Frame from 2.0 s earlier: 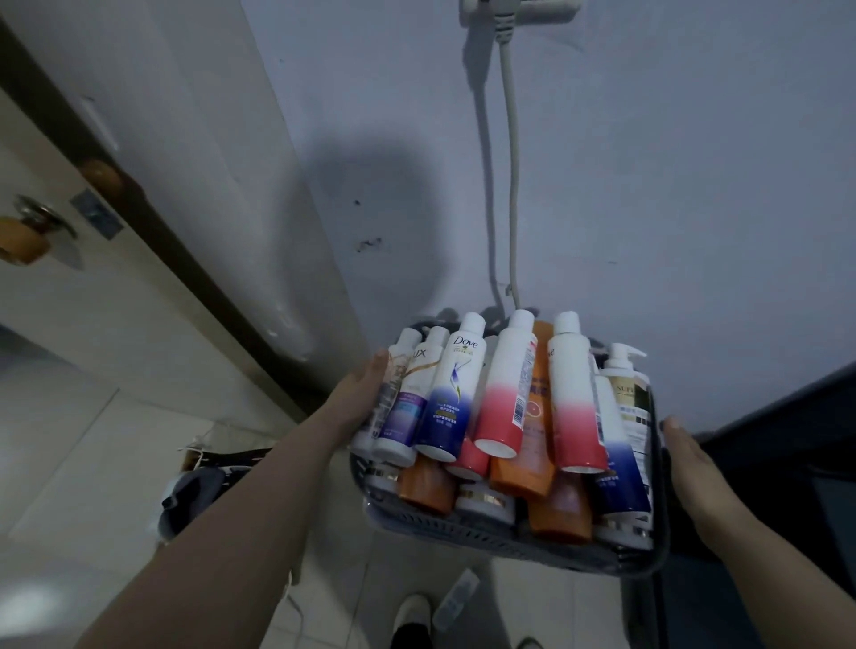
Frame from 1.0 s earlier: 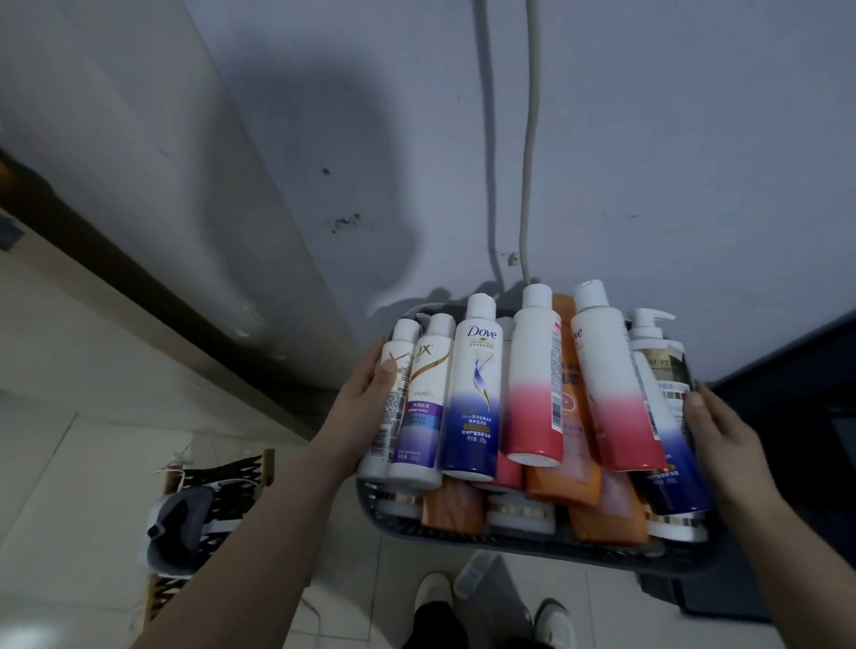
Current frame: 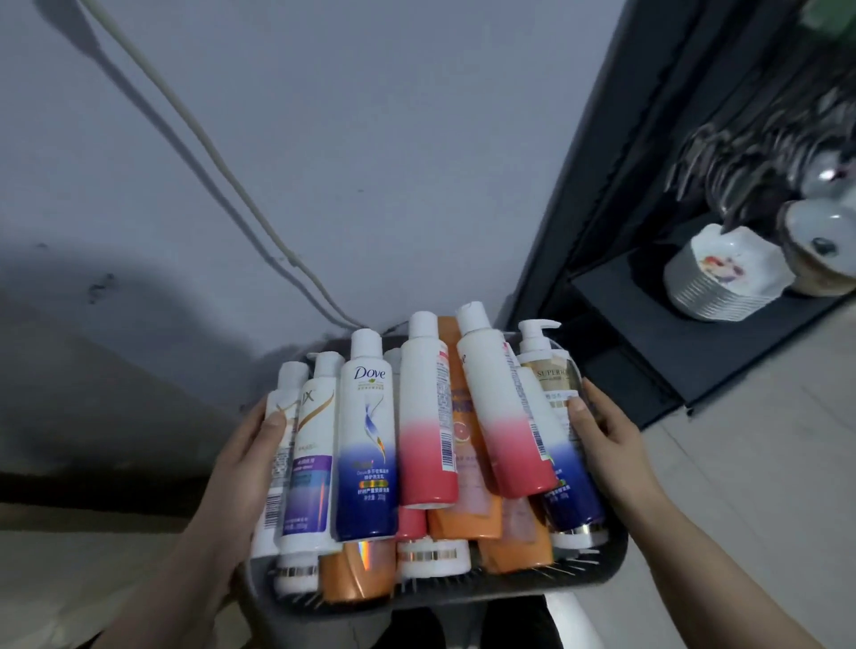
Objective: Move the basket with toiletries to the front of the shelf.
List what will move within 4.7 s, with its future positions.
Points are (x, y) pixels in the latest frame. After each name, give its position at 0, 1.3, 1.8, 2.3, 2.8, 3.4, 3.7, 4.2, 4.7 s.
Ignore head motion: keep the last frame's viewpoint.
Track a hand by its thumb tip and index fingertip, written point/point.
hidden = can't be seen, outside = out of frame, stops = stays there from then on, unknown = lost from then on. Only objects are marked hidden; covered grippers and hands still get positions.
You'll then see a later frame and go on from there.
gray plastic basket: (431, 492) outside outside outside outside outside outside outside outside
white and blue Dove bottle: (366, 439) outside outside outside outside outside outside outside outside
white and pink Dove bottle: (503, 401) outside outside outside outside hidden hidden hidden hidden
white and pink Dove bottle: (427, 412) outside outside outside outside outside outside hidden hidden
white and pink Dove bottle: (404, 475) outside outside outside outside outside outside outside hidden
white and purple Lux bottle: (316, 455) outside outside outside outside outside outside outside outside
white and purple Lux bottle: (280, 459) outside outside outside outside outside outside outside outside
left hand: (285, 415)/(299, 396) outside outside outside outside outside outside outside outside
right hand: (569, 397)/(561, 376) outside outside outside outside unknown

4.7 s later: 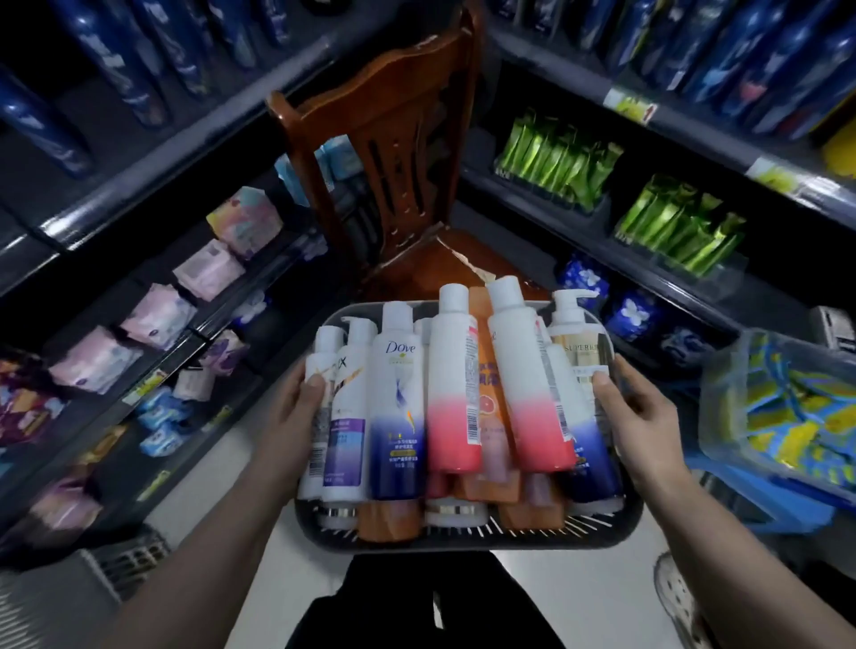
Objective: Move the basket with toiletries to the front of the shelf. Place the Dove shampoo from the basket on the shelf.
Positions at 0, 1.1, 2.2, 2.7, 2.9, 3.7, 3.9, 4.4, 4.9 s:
gray plastic basket: (468, 435) (462, 313) stops
white and blue Dove bottle: (397, 401) (423, 280) (423, 272) (424, 271) (424, 271) (424, 271) (425, 272) (426, 274) (417, 238)
white and pink Dove bottle: (528, 376) (497, 250) (497, 246) (495, 243) (495, 243) (495, 243) (492, 242) (496, 237) (499, 205)
white and pink Dove bottle: (455, 379) (457, 259) stops
white and purple Lux bottle: (350, 411) (387, 310) (387, 298) (397, 274) stops
white and purple Lux bottle: (320, 413) (372, 293) (372, 287) stops
left hand: (319, 374)/(323, 354) (378, 255)/(380, 243) (379, 246)/(373, 244) (383, 247)/(364, 233) (386, 241)/(367, 225) (439, 246)/(409, 216) (437, 247)/(407, 221) (440, 244)/(413, 241) (429, 207)/(400, 194)
right hand: (597, 373)/(600, 353) (537, 260)/(537, 248) (537, 253)/(546, 246) (540, 248)/(554, 237) (533, 236)/(552, 221) (479, 246)/(504, 218) (479, 246)/(504, 225) (485, 239)/(507, 220) (496, 209)/(504, 181)

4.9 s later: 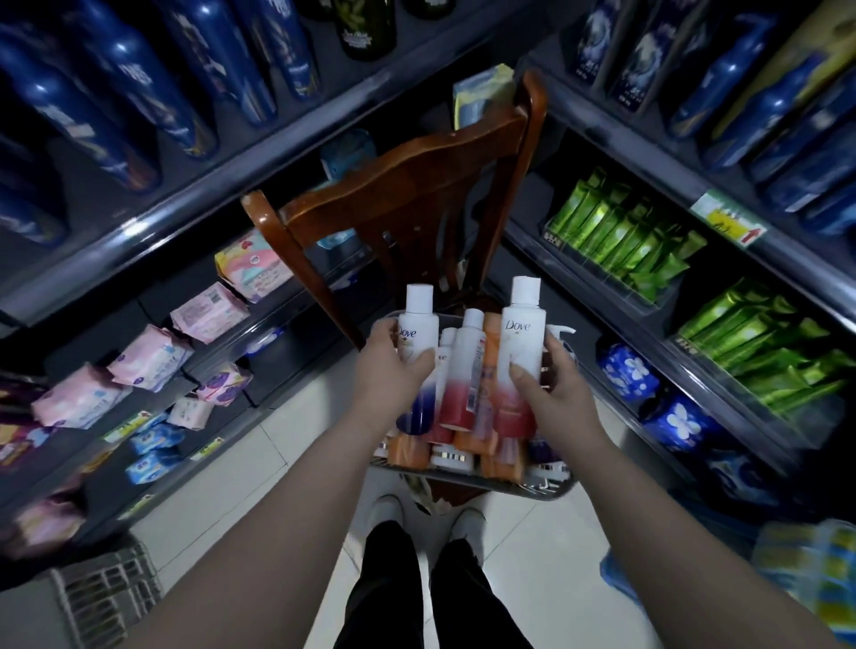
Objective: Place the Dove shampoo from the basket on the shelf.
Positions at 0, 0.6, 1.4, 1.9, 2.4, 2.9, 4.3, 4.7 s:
white and blue Dove bottle: (417, 359) outside hidden hidden hidden hidden hidden hidden
white and pink Dove bottle: (519, 357) (22, 337) hidden hidden hidden hidden hidden hidden
left hand: (429, 347)/(400, 317) outside unknown
right hand: (512, 365)/(532, 324) outside/(84, 266) unknown

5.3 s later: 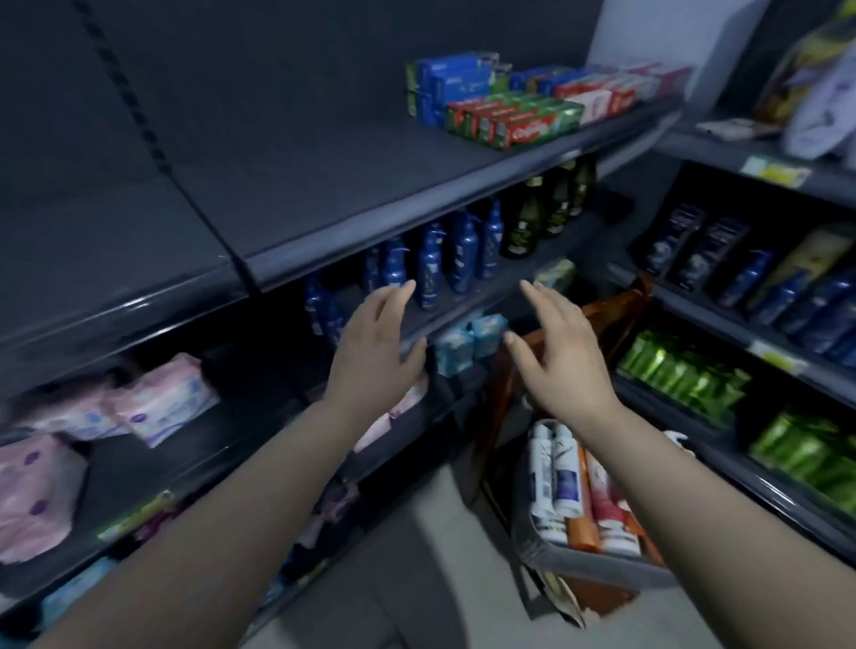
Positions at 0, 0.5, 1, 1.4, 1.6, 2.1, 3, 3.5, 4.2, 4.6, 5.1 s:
white and pink Dove bottle: (605, 484) (605, 484) (605, 484) (612, 473) (610, 471) (639, 447) (372, 326) outside outside outside outside
white and purple Lux bottle: (567, 471) (567, 471) (567, 471) (566, 462) (566, 461) (586, 432) (185, 396) outside hidden hidden hidden
left hand: (421, 335)/(408, 281) (528, 420)/(526, 382) (568, 467)/(544, 444) (582, 476)/(547, 457) (582, 473)/(546, 460) (601, 449)/(571, 425) (203, 384)/(182, 347) outside unknown
right hand: (508, 331)/(524, 280) (643, 440)/(657, 408) (627, 468)/(636, 445) (606, 471)/(629, 439) (611, 472)/(632, 439) (647, 449)/(661, 414) (353, 366)/(348, 304) outside outside outside outside

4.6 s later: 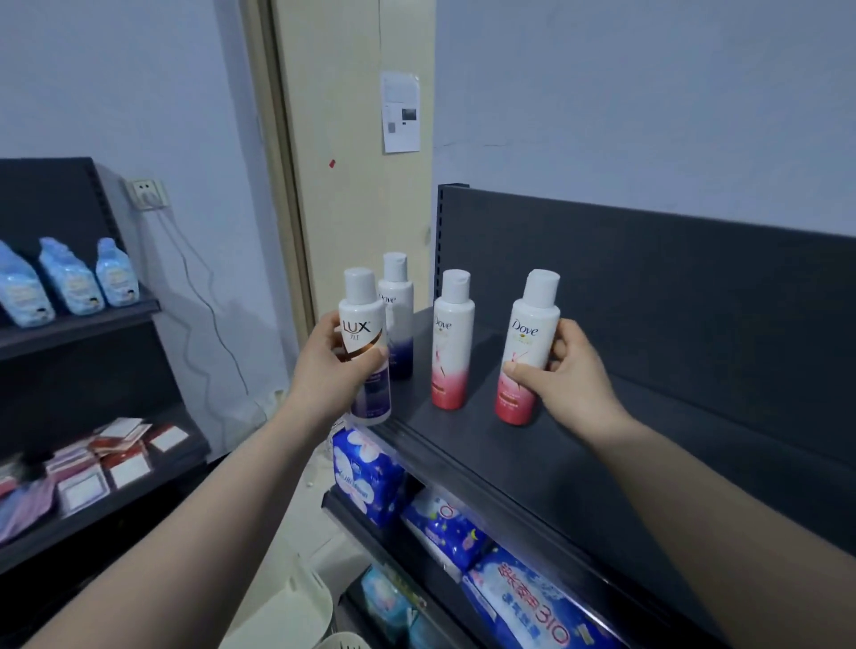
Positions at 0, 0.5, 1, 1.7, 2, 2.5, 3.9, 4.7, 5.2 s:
white and pink Dove bottle: (527, 348) (494, 330) stops
white and purple Lux bottle: (365, 347) (336, 305) (403, 265) (420, 297) stops
left hand: (382, 346)/(363, 312) (352, 307)/(335, 282) (408, 292)/(406, 277) (365, 273)/(371, 268) (402, 319)/(390, 282) (723, 620)/(685, 498) unknown
right hand: (503, 370)/(528, 332) (481, 338)/(501, 309) (510, 320)/(519, 282) (501, 363)/(514, 317) (555, 412)/(576, 346) outside unknown

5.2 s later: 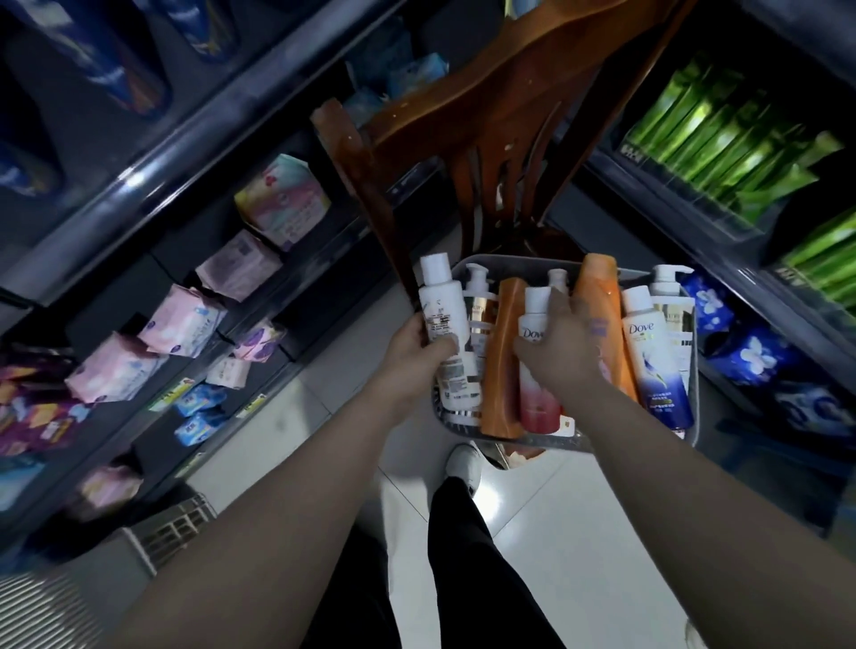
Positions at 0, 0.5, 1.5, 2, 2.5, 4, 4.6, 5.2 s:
white and pink Dove bottle: (538, 361) (380, 358) hidden hidden hidden hidden hidden hidden
white and purple Lux bottle: (449, 332) (174, 404) hidden hidden hidden hidden hidden hidden
left hand: (455, 341)/(457, 318) (175, 345)/(238, 337) unknown
right hand: (515, 330)/(553, 282) (305, 356)/(343, 143) unknown

